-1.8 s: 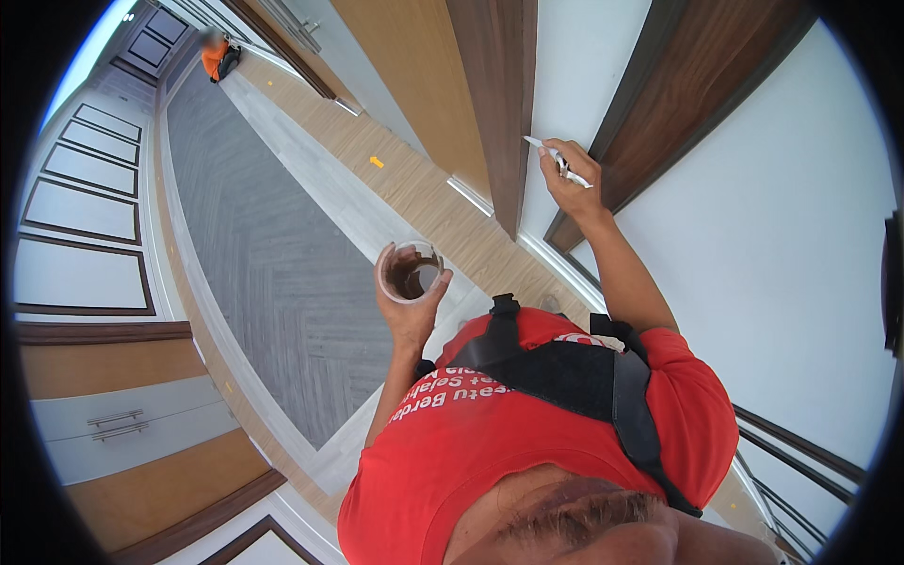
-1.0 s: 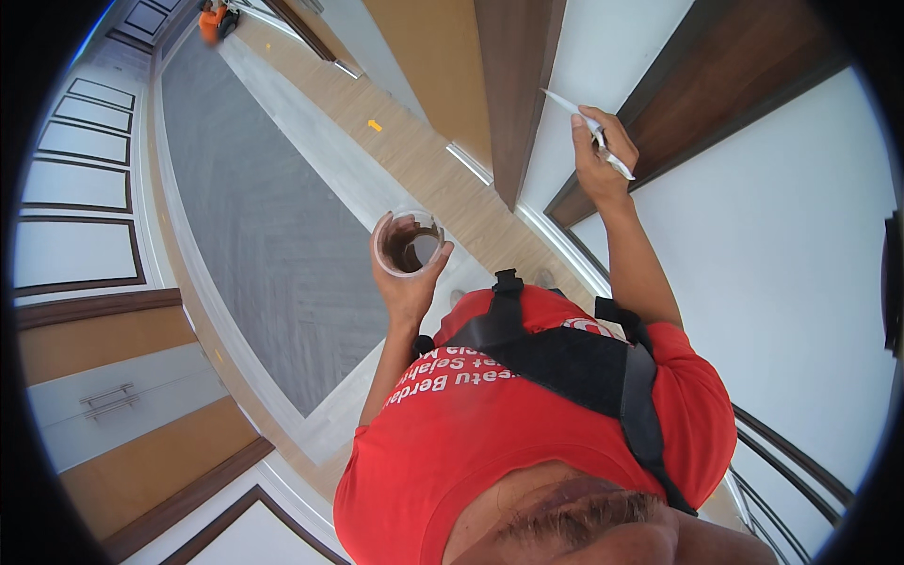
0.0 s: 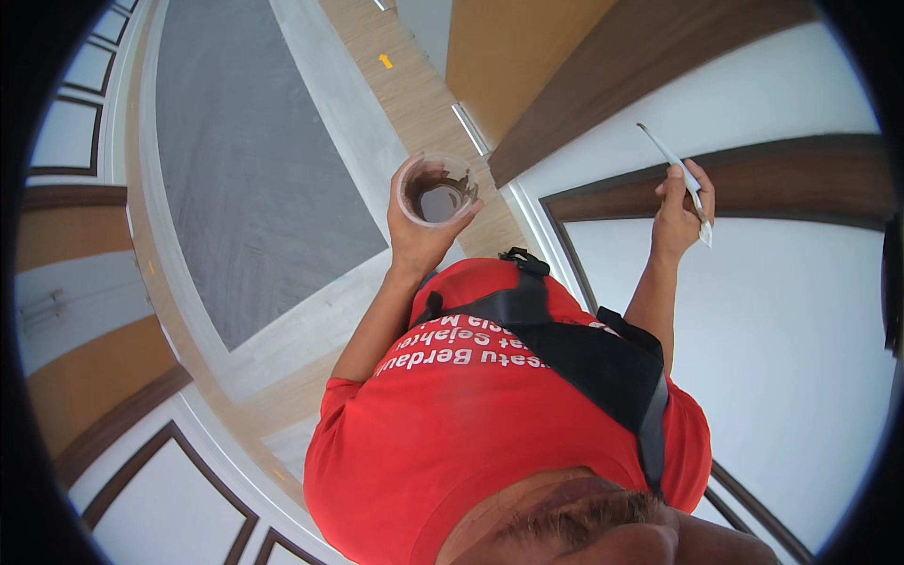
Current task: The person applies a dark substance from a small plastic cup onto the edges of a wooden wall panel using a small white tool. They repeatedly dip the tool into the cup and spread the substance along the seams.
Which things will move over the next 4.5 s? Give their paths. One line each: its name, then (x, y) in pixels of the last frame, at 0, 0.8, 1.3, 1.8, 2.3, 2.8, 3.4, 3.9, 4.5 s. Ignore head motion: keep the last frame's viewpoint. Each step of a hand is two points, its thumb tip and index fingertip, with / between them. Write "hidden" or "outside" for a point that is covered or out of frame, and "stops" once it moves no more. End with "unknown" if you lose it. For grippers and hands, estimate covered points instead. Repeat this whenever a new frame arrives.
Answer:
clear plastic cup: (436, 191) (399, 183) (401, 177) (359, 141) (224, 135) (210, 125) (265, 44) (338, 1) outside
small white brush tool: (681, 171) (672, 192) (697, 245) (670, 255) (527, 193) (514, 99) (586, 111) (588, 137) (528, 80)
left hand: (475, 207)/(423, 156) (430, 201)/(391, 146) (431, 203)/(395, 138) (385, 160)/(355, 108) (243, 148)/(224, 111) (229, 131)/(208, 103) (284, 53)/(271, 22) (348, 17)/outside outside
right hand: (675, 168)/(684, 162) (675, 188)/(683, 178) (705, 240)/(709, 227) (690, 259)/(682, 246) (545, 196)/(550, 182) (532, 100)/(532, 96) (590, 106)/(599, 117) (595, 133)/(602, 145) (527, 69)/(543, 86)

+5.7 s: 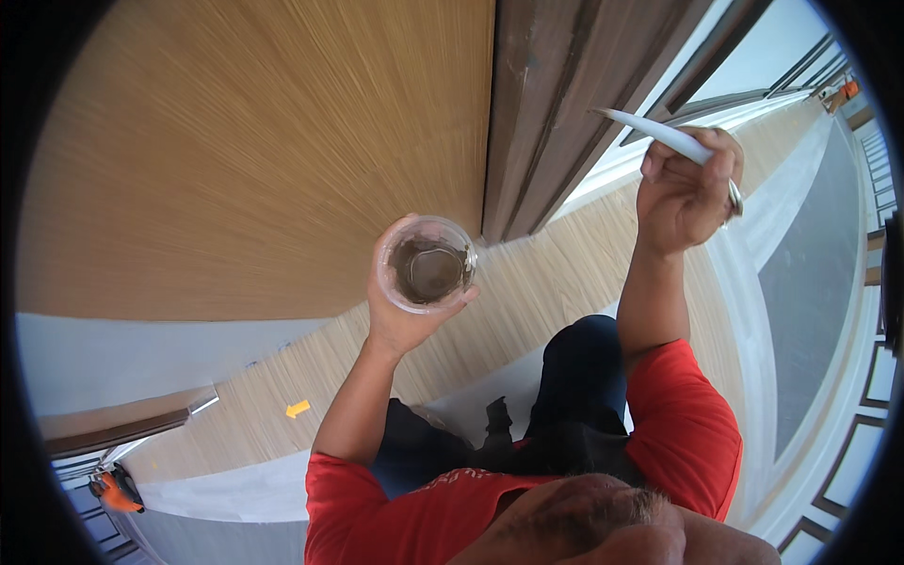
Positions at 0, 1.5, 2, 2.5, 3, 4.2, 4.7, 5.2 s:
clear plastic cup: (427, 264) (392, 248) (388, 249) (391, 248) (417, 246) (441, 243) (444, 250) (451, 260)
small white brush tool: (675, 140) (550, 148) (544, 142) (546, 160) (548, 173) (501, 215) (484, 247) (476, 268)
left hand: (472, 291)/(414, 218) (434, 259)/(380, 217) (428, 259)/(379, 219) (430, 260)/(383, 219) (454, 263)/(405, 216) (473, 264)/(425, 212) (474, 265)/(426, 216) (480, 272)/(447, 226)
right hand: (726, 158)/(703, 125) (550, 131)/(559, 82) (538, 133)/(543, 78) (537, 144)/(540, 86) (558, 162)/(542, 162) (498, 221)/(491, 208) (475, 251)/(475, 241) (455, 274)/(455, 254)

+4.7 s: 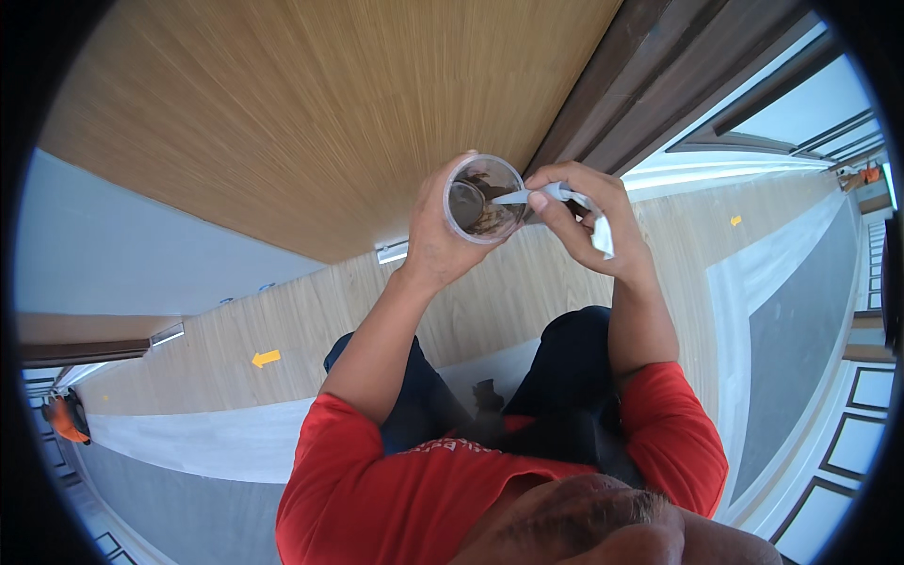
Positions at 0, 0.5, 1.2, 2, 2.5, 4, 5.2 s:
small white brush tool: (544, 196) (523, 223) (547, 196) (567, 155) (717, 105) stops
left hand: (513, 226)/(475, 155) (518, 234)/(499, 169) (517, 222)/(470, 152) stops
right hand: (533, 198)/(533, 188) (499, 224)/(501, 202) (540, 202)/(536, 188) (593, 134)/(564, 142) (737, 113)/(721, 97) (735, 101)/(726, 91) (729, 111)/(725, 102)

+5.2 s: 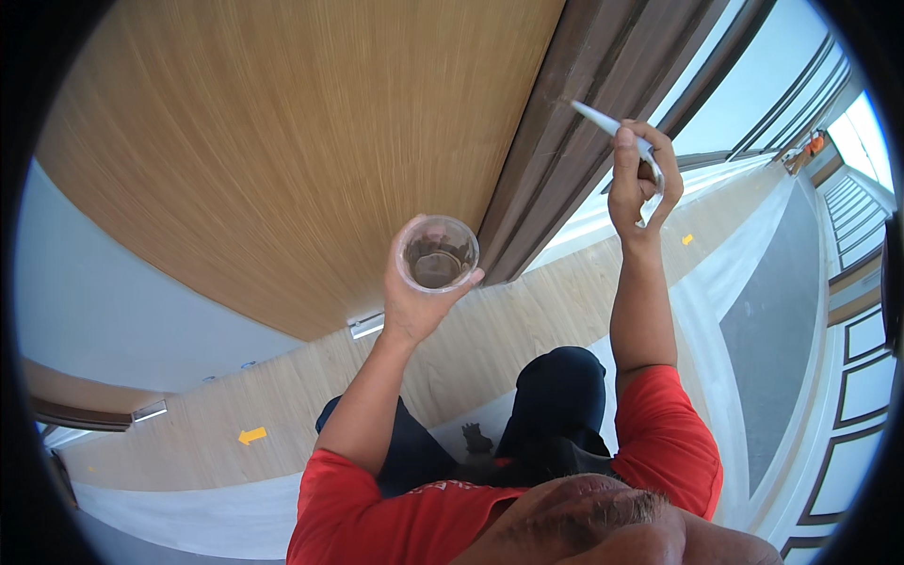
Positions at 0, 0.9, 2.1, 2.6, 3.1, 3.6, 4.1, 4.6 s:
small white brush tool: (619, 130) (621, 122) (610, 106) (603, 118) (599, 115) (578, 131) (567, 126) (562, 135)
right hand: (622, 134)/(620, 129) (622, 126)/(628, 119) (611, 136)/(595, 117) (607, 150)/(585, 132) (601, 151)/(585, 128) (588, 156)/(566, 133) (580, 147)/(558, 120) (572, 164)/(553, 141)

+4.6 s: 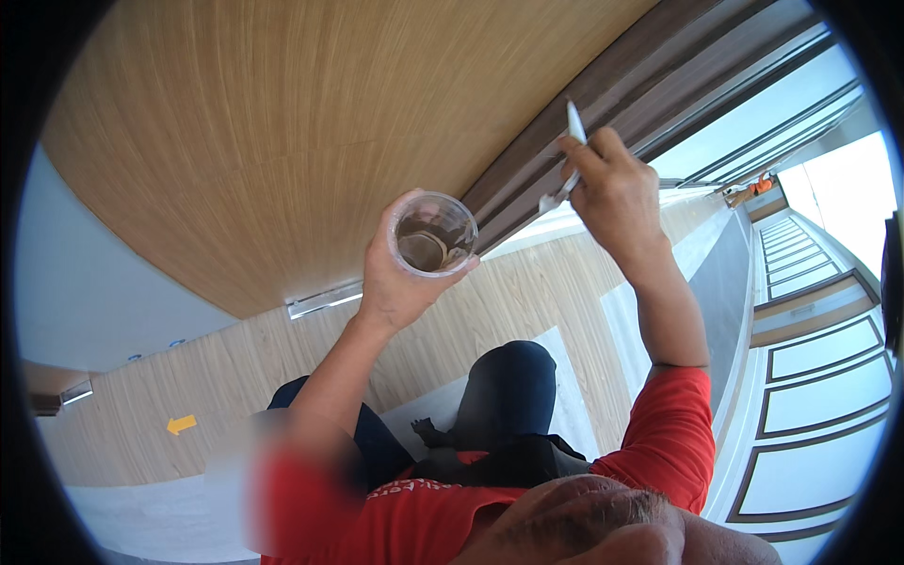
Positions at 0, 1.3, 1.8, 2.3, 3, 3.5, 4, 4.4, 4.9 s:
small white brush tool: (576, 141) (580, 152) (580, 153) (578, 154) (581, 148) (595, 124) (587, 125) (584, 129) (624, 138)
right hand: (579, 171)/(567, 145) (578, 179)/(573, 149) (576, 187)/(566, 158) (580, 191)/(568, 160) (586, 167)/(572, 144) (595, 155)/(585, 123) (589, 158)/(580, 132) (584, 155)/(574, 127) (609, 136)/(614, 125)

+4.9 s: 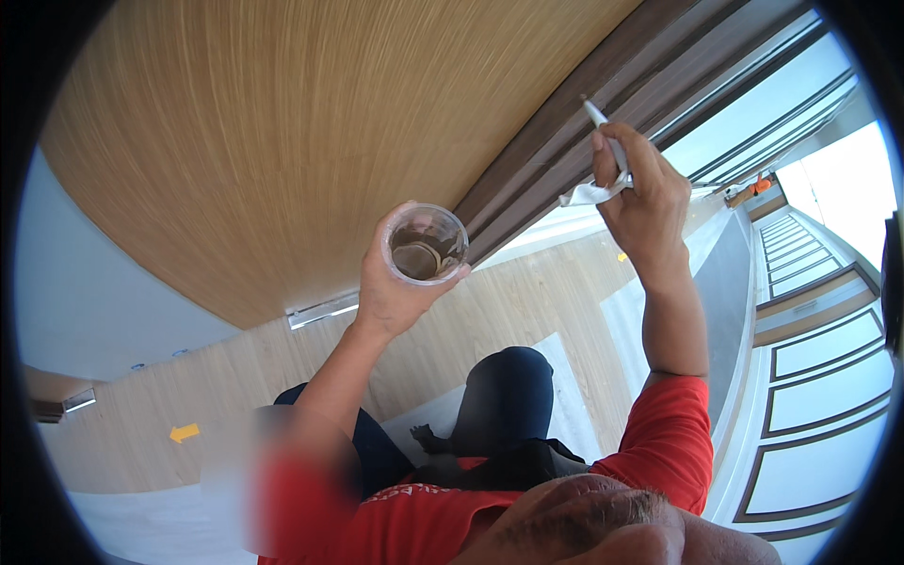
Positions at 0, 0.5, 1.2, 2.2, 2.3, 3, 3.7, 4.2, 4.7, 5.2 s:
small white brush tool: (612, 144) (619, 126) (632, 118) (621, 112) (602, 124) (571, 149) (552, 163) (593, 138) (553, 174) (560, 163)
right hand: (597, 143)/(601, 131) (595, 133)/(609, 107) (599, 118)/(623, 98) (586, 117)/(609, 94) (579, 124)/(603, 100) (546, 150)/(567, 127) (538, 163)/(552, 143) (573, 138)/(589, 118) (551, 174)/(549, 157) (559, 180)/(552, 156)

